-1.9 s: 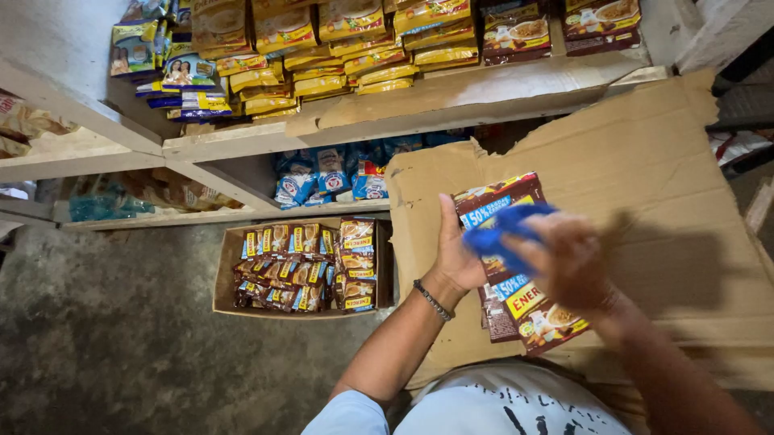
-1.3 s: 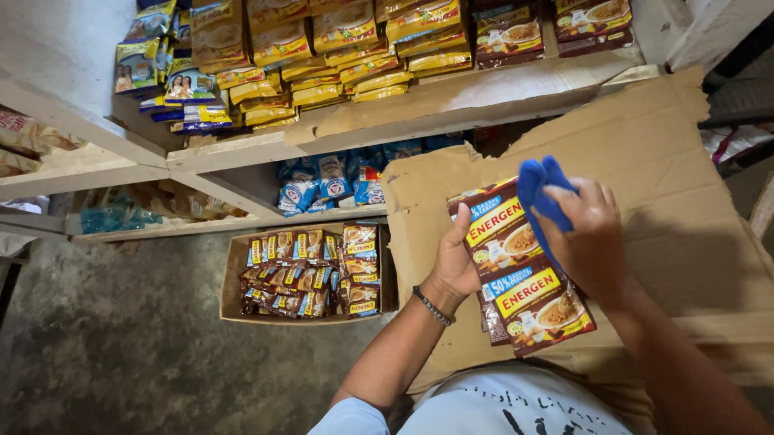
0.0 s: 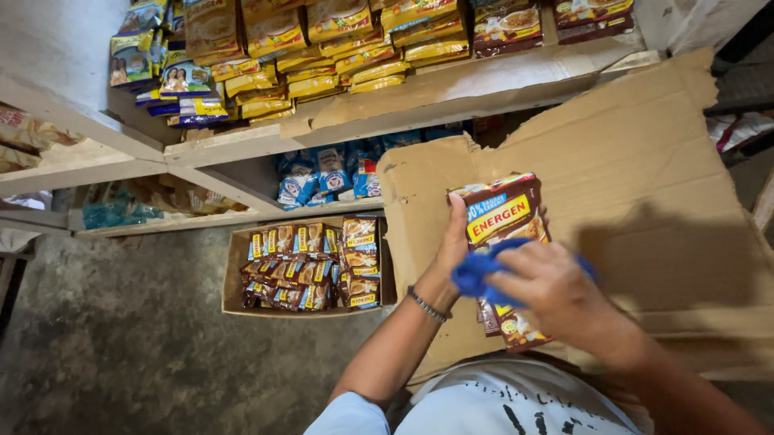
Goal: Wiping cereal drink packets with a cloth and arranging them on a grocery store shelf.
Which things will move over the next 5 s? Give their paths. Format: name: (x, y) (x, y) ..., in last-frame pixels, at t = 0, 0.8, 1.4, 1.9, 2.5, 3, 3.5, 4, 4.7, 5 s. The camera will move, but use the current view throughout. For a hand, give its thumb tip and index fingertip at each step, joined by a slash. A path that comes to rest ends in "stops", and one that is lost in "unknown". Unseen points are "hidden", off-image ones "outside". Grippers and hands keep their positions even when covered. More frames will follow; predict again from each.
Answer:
blue cloth: (493, 269) (602, 214) (565, 189) (466, 227) (525, 193) (471, 219) (513, 194) (479, 244) (528, 178) (551, 235)
strip of brown Energen cereal drink packets: (510, 256) (509, 210) (500, 205) (487, 202) (492, 211) (495, 199) (487, 209) stops
left hand: (448, 192)/(522, 191) (477, 205)/(500, 184) (488, 214)/(511, 196) (421, 194)/(486, 203) (437, 196)/(504, 192) (430, 198)/(479, 202) (452, 198)/(504, 196) (440, 196)/(492, 198) (470, 202)/(509, 200) (464, 198)/(504, 195)
right hand: (510, 303)/(490, 275) (596, 218)/(616, 202) (561, 210)/(574, 186) (465, 257)/(457, 229) (525, 213)/(533, 190) (476, 243)/(477, 221) (514, 220)/(521, 194) (490, 272)/(481, 247) (525, 195)/(532, 174) (549, 260)/(554, 235)

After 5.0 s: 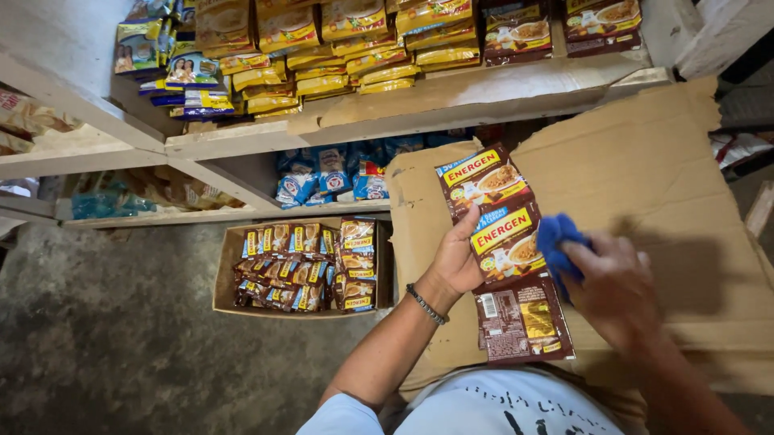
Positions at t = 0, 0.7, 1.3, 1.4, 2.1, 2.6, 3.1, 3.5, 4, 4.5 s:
blue cloth: (560, 244) (490, 198) (482, 288) (491, 282) (592, 232) (578, 288) (595, 343) (616, 303) (608, 217) (473, 231)
strip of brown Energen cereal drink packets: (496, 215) (479, 216) (491, 212) (493, 211) (499, 213) (515, 247) (513, 269) (535, 257) (511, 239) (520, 215)
left hand: (473, 203)/(514, 202) (437, 198)/(500, 197) (444, 194)/(500, 190) (447, 194)/(500, 190) (482, 220)/(502, 210) (488, 267)/(513, 264) (447, 217)/(487, 210) (467, 221)/(532, 239) (474, 198)/(512, 201) (438, 179)/(501, 167)
right hand: (557, 269)/(563, 244) (488, 217)/(494, 193) (503, 312)/(476, 290) (515, 301)/(490, 293) (608, 270)/(598, 235) (563, 304)/(541, 266) (596, 320)/(580, 300) (618, 284)/(615, 278) (605, 199)/(608, 182) (474, 258)/(467, 232)

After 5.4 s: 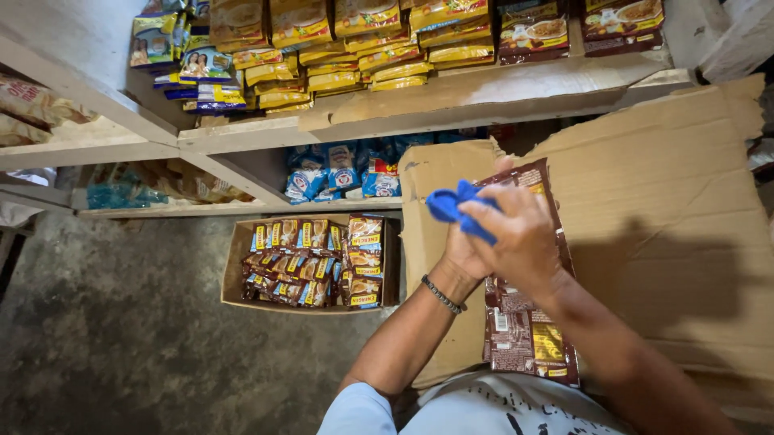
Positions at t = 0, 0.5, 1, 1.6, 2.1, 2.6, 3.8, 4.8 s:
blue cloth: (463, 208) (527, 164) (468, 191) (538, 158) (561, 257) (466, 262) (613, 205) (571, 208)
strip of brown Energen cereal drink packets: (538, 224) (519, 244) (536, 257) (524, 241) (520, 245) (521, 237) (540, 209) (524, 221)
left hand: (463, 186)/(504, 173) (484, 190)/(516, 177) (460, 189)/(500, 176) (475, 188)/(521, 188) (473, 190)/(522, 192) (450, 190)/(519, 199) (518, 200)/(549, 202) (478, 194)/(538, 203)
right hand: (465, 231)/(463, 208) (521, 171)/(529, 152) (471, 209)/(472, 189) (540, 164)/(547, 146) (556, 281)/(565, 258) (468, 285)/(463, 263) (613, 205)/(629, 191) (567, 219)/(576, 200)

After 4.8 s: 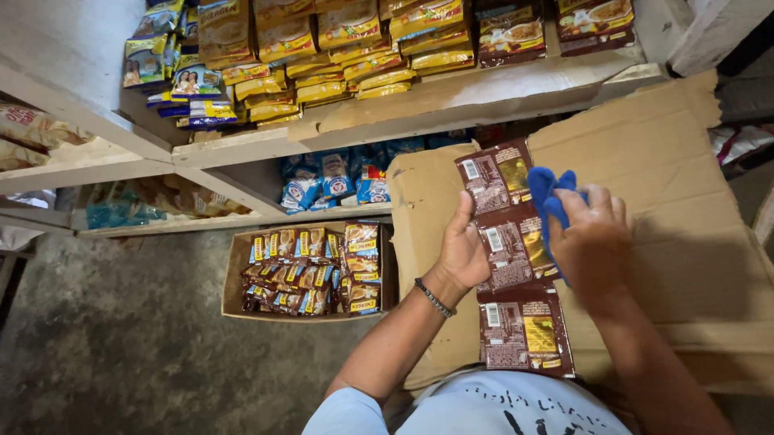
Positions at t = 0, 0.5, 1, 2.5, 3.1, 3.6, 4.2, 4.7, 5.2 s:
blue cloth: (551, 199) (585, 209) (617, 329) (490, 251) (478, 226) (522, 261) (483, 257) (487, 185) (510, 206)
strip of brown Energen cereal drink packets: (508, 215) (515, 213) (516, 212) (516, 220) (508, 248) (509, 237) (509, 230) (509, 243) (516, 252)
left hand: (462, 192)/(520, 196) (481, 208)/(521, 208) (471, 133)/(513, 137) (453, 206)/(501, 224) (438, 213)/(496, 217) (433, 210)/(503, 217) (437, 214)/(482, 233) (454, 213)/(504, 220) (504, 270)/(509, 264)
right hand: (548, 210)/(556, 191) (582, 192)/(595, 176) (576, 321)/(558, 303) (504, 275)/(490, 253) (492, 243)/(479, 219) (527, 287)/(514, 266) (488, 283)/(475, 264) (493, 208)/(487, 189) (514, 228)/(509, 204)

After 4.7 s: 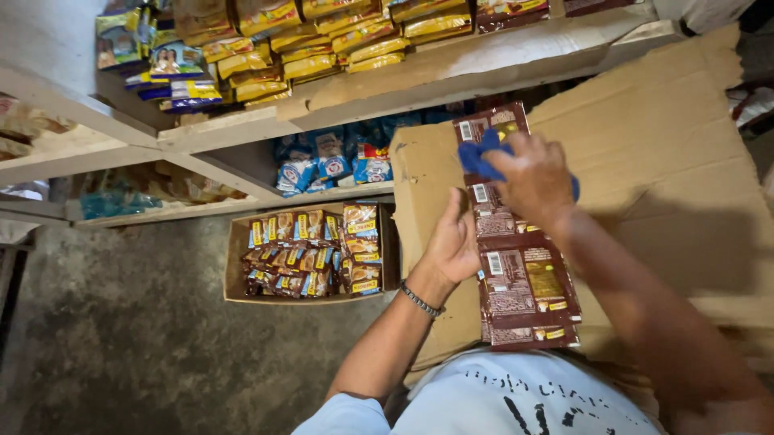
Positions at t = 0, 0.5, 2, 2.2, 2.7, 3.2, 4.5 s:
blue cloth: (487, 157) (511, 178) (645, 204) (650, 181) (506, 135) (490, 205) (495, 165)
strip of brown Energen cereal drink packets: (510, 217) (517, 227) (520, 237) (525, 234) (529, 240) (524, 240) (518, 233)
left hand: (453, 188)/(505, 194) (505, 246)/(510, 239) (480, 149)/(489, 142) (480, 130)/(503, 130) (449, 130)/(501, 136) (441, 132)/(501, 138) (449, 144)/(476, 144)
right hand: (494, 181)/(487, 162) (516, 201)/(510, 176) (643, 189)/(662, 175) (643, 164)/(667, 151) (503, 164)/(507, 135) (506, 227)/(494, 203) (505, 189)/(502, 166)

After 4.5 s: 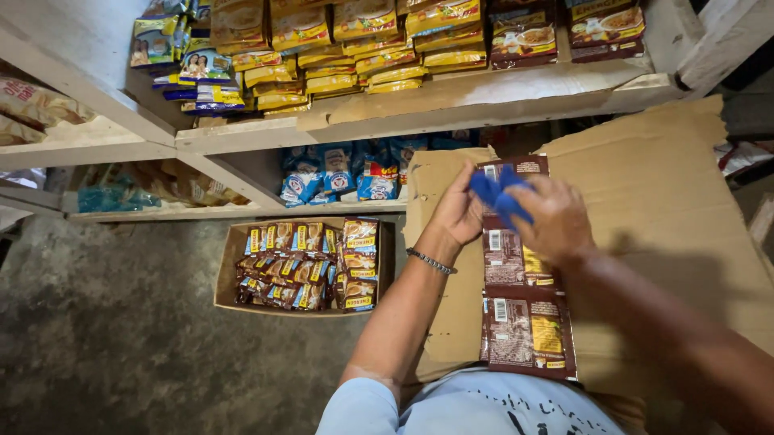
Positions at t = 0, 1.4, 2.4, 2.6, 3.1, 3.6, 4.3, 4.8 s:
blue cloth: (502, 193) (511, 224) (564, 203) (566, 201) (624, 187) (636, 180) (499, 178) (477, 173)
strip of brown Energen cereal drink packets: (520, 260) (520, 263) (520, 262) (522, 266) (558, 279) (543, 220) (519, 222) (516, 226)
left hand: (457, 170)/(484, 172) (487, 176)/(500, 171) (490, 210)/(495, 206) (496, 238)/(504, 240) (530, 272)/(544, 239) (503, 148)/(525, 146) (434, 154)/(497, 151) (436, 158)/(491, 159)
right hand: (510, 217)/(508, 194) (518, 251)/(513, 227) (570, 225)/(565, 204) (571, 228)/(571, 199) (620, 198)/(633, 180) (633, 182)/(653, 166) (502, 212)/(495, 186) (494, 185)/(478, 179)

